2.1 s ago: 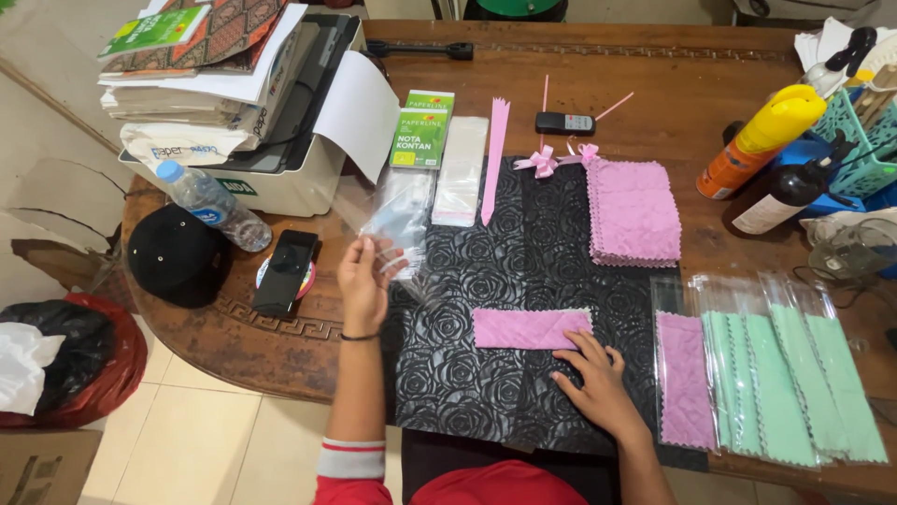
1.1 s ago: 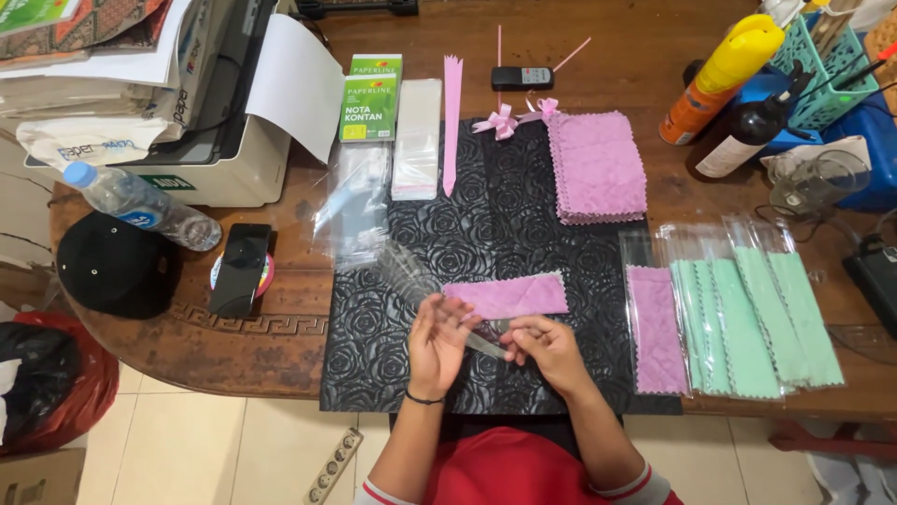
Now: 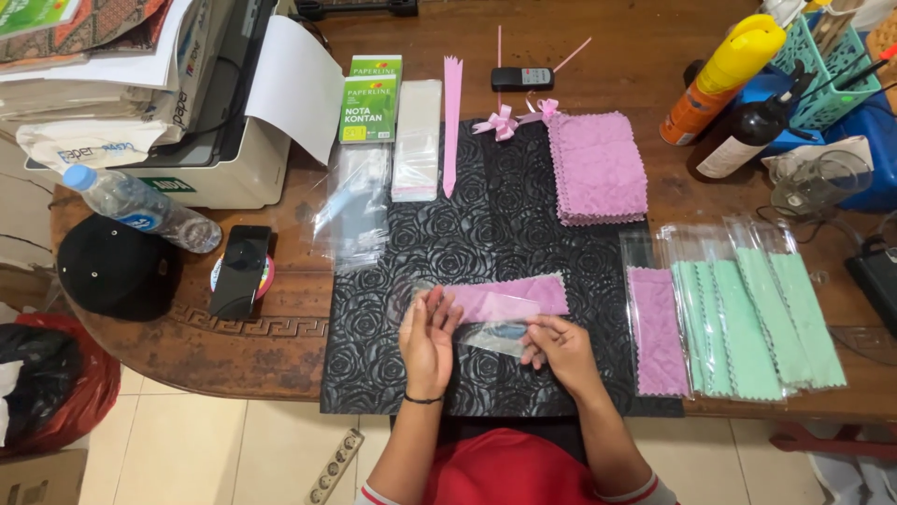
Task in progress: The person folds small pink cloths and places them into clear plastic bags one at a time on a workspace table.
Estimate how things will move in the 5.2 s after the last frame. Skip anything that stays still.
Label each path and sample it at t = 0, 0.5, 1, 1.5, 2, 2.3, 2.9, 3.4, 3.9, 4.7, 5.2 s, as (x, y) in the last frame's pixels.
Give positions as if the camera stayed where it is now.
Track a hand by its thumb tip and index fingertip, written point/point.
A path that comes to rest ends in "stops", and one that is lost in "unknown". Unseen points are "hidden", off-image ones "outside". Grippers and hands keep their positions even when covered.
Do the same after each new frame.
left hand: (419, 303)/(426, 292) (429, 303)/(432, 289) (424, 304)/(429, 298) (406, 302)/(415, 292) (401, 301)/(409, 295) (397, 301)/(404, 294) (393, 301)/(399, 294) (401, 304)/(405, 287) (407, 304)/(410, 298) (419, 302)/(407, 291) (401, 302)/(405, 298)

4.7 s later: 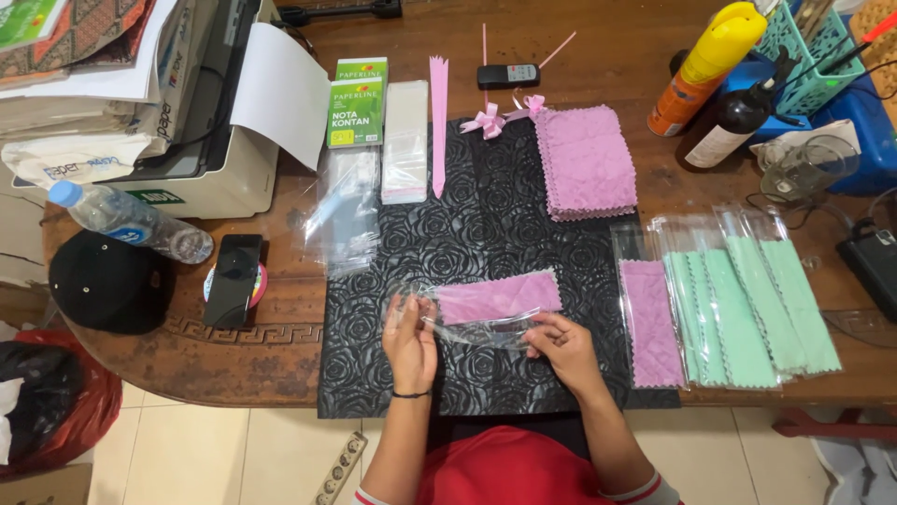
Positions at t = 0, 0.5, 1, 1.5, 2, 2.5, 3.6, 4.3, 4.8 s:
clear plastic bag: (458, 321) (454, 323) (454, 325) (449, 341) (451, 342) (456, 341) (466, 340) stops
left hand: (412, 304)/(399, 293) (394, 304)/(398, 300) (497, 363)/(466, 309) (503, 364)/(514, 308) (502, 364)/(516, 314) (501, 357)/(518, 314) (482, 357)/(505, 305) (470, 364)/(495, 315) (456, 364)/(480, 312)
right hand: (530, 335)/(531, 317) (529, 335)/(530, 318) (521, 340)/(522, 324) (517, 352)/(515, 333) (520, 346)/(515, 329) (516, 352)/(536, 304) (529, 340)/(527, 341) (520, 355)/(513, 355) (531, 343)/(525, 348)

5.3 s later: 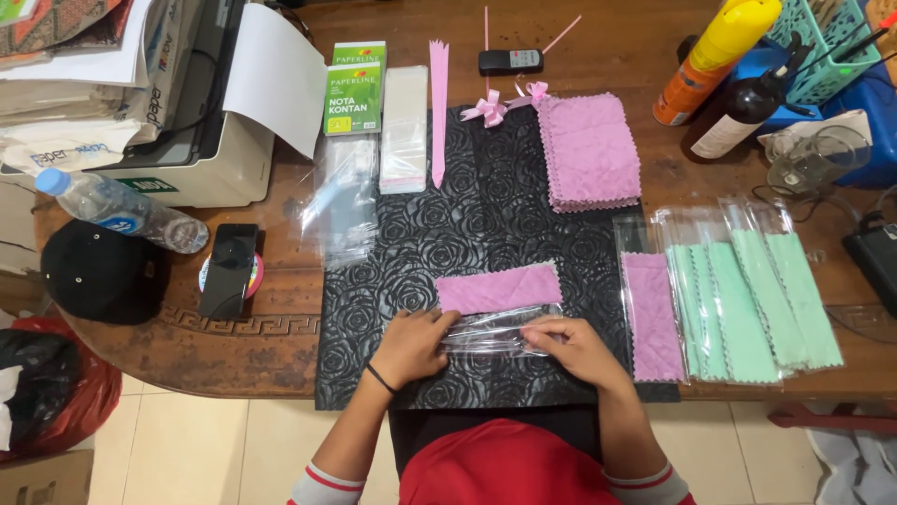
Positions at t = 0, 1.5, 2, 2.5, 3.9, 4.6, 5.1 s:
clear plastic bag: (474, 334) (436, 356) (405, 359) (388, 361) (402, 348) (415, 350) (415, 354)
folded pink cloth: (499, 288) (499, 288) (497, 289) (501, 289) (539, 303) stops
left hand: (442, 356)/(457, 313) (487, 364)/(492, 316) (446, 354)/(441, 309) (432, 354)/(423, 307) (455, 352)/(455, 299) (469, 355)/(474, 305) (475, 358)/(481, 311)
right hand: (528, 338)/(522, 339) (512, 347)/(500, 346) (490, 300)/(480, 289) (470, 300)/(469, 282) (510, 327)/(496, 324) stops

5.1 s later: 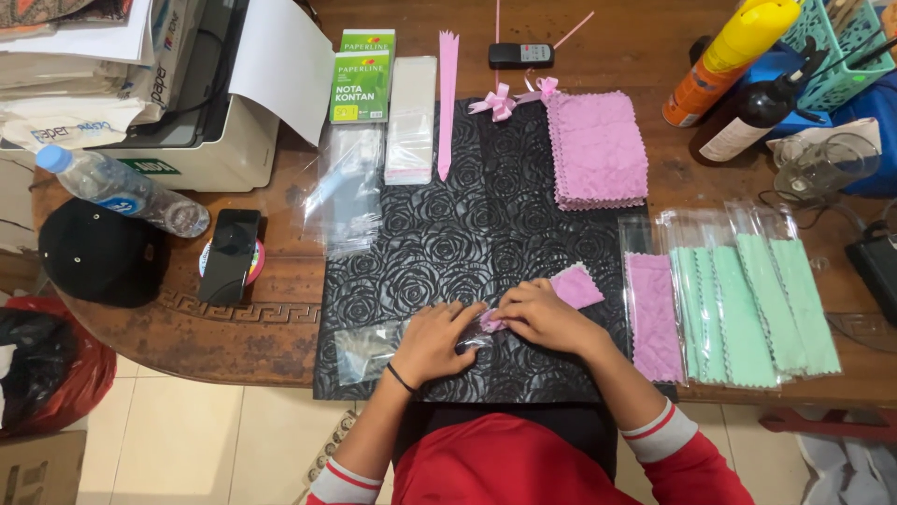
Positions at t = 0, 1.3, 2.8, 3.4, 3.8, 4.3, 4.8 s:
clear plastic bag: (415, 345) (412, 356) (419, 355) (409, 350) (407, 353) (433, 331) (506, 315)
folded pink cloth: (542, 300) (542, 303) (533, 310) (525, 314) (524, 316) (552, 284) (555, 272)
left hand: (475, 351)/(483, 304) (483, 357)/(482, 307) (489, 357)/(486, 305) (478, 337)/(473, 301) (483, 331)/(474, 320) (500, 312)/(489, 296) (532, 293)/(515, 277)
right hand: (507, 326)/(496, 323) (509, 340)/(485, 340) (491, 345)/(493, 329) (556, 303)/(571, 269) (560, 307)/(566, 293) (606, 269)/(590, 251) (590, 248)/(573, 241)

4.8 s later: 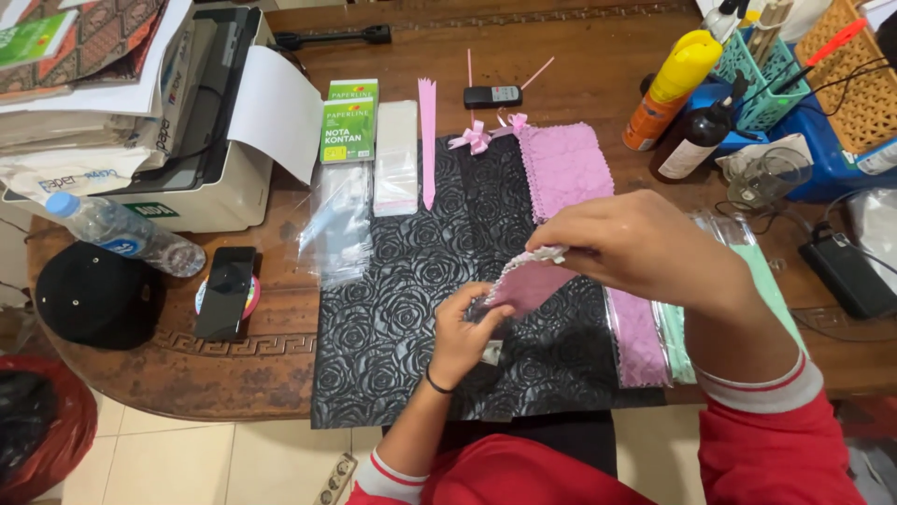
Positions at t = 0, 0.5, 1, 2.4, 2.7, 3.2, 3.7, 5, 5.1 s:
clear plastic bag: (491, 328) (505, 321) (520, 313) (517, 314) (516, 316) (516, 318) (514, 318) (515, 307) (515, 307)
folded pink cloth: (530, 282) (526, 292) (530, 291) (523, 299) (522, 301) (521, 306) stops
left hand: (513, 306)/(497, 293) (524, 299)/(511, 284) (519, 294)/(505, 277) (520, 294)/(505, 280) (517, 294)/(505, 280) (519, 299)/(506, 281) (510, 298)/(495, 281) (523, 302)/(506, 283) (522, 301)/(507, 282)
right hand: (555, 254)/(538, 248) (530, 269)/(516, 260) (551, 259)/(529, 243) (531, 283)/(518, 255) (533, 289)/(514, 259) (534, 292)/(514, 269) (561, 285)/(533, 269) (535, 291)/(539, 290) (534, 288)/(540, 290)

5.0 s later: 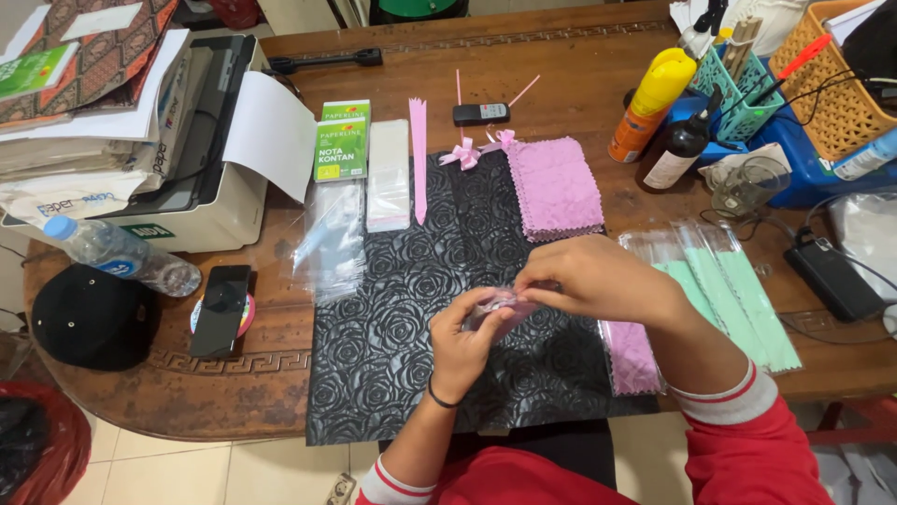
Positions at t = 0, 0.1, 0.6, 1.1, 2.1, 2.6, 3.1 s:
clear plastic bag: (505, 313) (504, 313) (518, 319) (518, 320) (513, 352) (485, 375) (481, 367)
folded pink cloth: (506, 314) (506, 315) (519, 321) (518, 321) (515, 364) (497, 381) (497, 385)
left hand: (512, 309)/(495, 290) (512, 307)/(497, 289) (527, 349)/(505, 290) (522, 319)/(516, 301) (519, 347)/(500, 311) (477, 374)/(473, 353) (472, 331)/(475, 311)
right hand: (523, 297)/(527, 296) (522, 294)/(527, 295) (526, 291)/(524, 291) (529, 278)/(520, 277) (520, 330)/(522, 327) (514, 357)/(490, 358) (523, 408)/(519, 394)

